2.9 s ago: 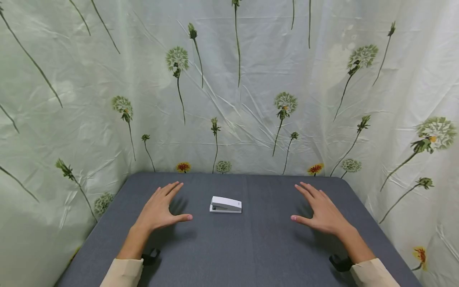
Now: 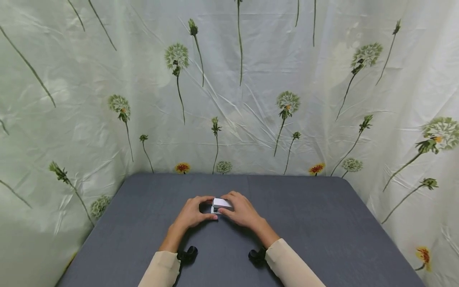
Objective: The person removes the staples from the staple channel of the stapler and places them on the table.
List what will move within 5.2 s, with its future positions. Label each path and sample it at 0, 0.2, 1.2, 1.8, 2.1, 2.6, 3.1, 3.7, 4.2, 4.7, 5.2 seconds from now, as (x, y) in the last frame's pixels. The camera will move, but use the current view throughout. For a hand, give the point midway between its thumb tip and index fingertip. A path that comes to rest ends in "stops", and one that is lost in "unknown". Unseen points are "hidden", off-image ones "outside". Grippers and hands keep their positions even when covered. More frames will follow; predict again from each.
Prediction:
white stapler: (224, 205) (224, 204) (225, 204) (230, 208) (232, 209) stops
right hand: (217, 205) (216, 205) (217, 199) (228, 195) (235, 194) (245, 196) (256, 199) (262, 205) (263, 208) (261, 207) (253, 200)

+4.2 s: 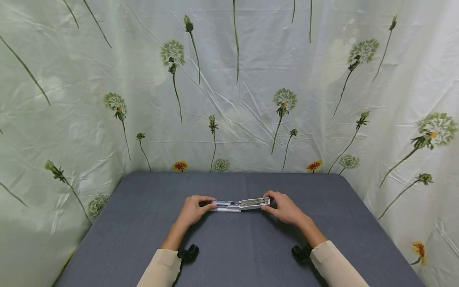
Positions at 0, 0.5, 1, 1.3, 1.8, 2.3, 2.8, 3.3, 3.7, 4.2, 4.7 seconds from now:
white stapler: (233, 206) (233, 206) (233, 207) (233, 207) (227, 208) (227, 208) (225, 208) (224, 208) (224, 208) (229, 208) (232, 207)
silver strip of staples: hidden hidden hidden hidden (224, 203) (224, 203) (224, 203) (224, 203) (225, 202) (229, 201) (237, 198)
right hand: (261, 205) (258, 205) (251, 198) (242, 199) (228, 208) (227, 208) (227, 207) (225, 204) (224, 205) (228, 203) (236, 200)

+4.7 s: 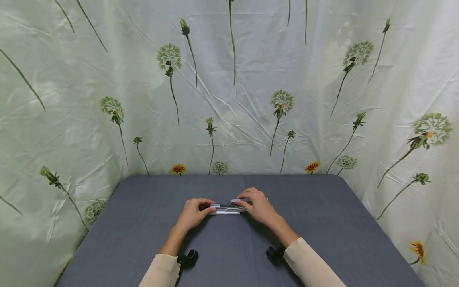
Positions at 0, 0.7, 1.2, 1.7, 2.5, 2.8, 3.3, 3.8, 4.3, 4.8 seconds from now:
silver strip of staples: (235, 200) (249, 198) (261, 196) (272, 196) (281, 202) (280, 207) (280, 209) stops
right hand: (234, 203) (249, 200) (262, 199) (273, 198) (282, 205) (281, 208) (280, 211) stops

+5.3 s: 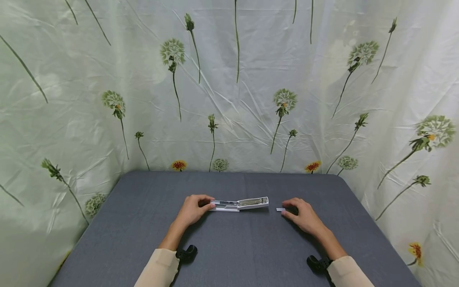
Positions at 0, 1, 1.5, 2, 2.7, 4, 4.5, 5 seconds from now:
right hand: (281, 210) (259, 194) (245, 192) (232, 196) (215, 206) (215, 205) stops

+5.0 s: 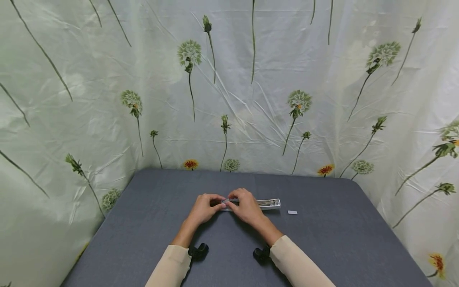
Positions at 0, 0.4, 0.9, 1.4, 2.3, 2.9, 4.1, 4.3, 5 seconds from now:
silver strip of staples: (226, 201) (226, 200) (228, 200) (233, 200) (253, 196) (267, 195) (302, 201) (303, 203) (306, 209)
right hand: (224, 202) (224, 203) (228, 202) (232, 200) (252, 198) (267, 197) (302, 205) (304, 207) (307, 211)

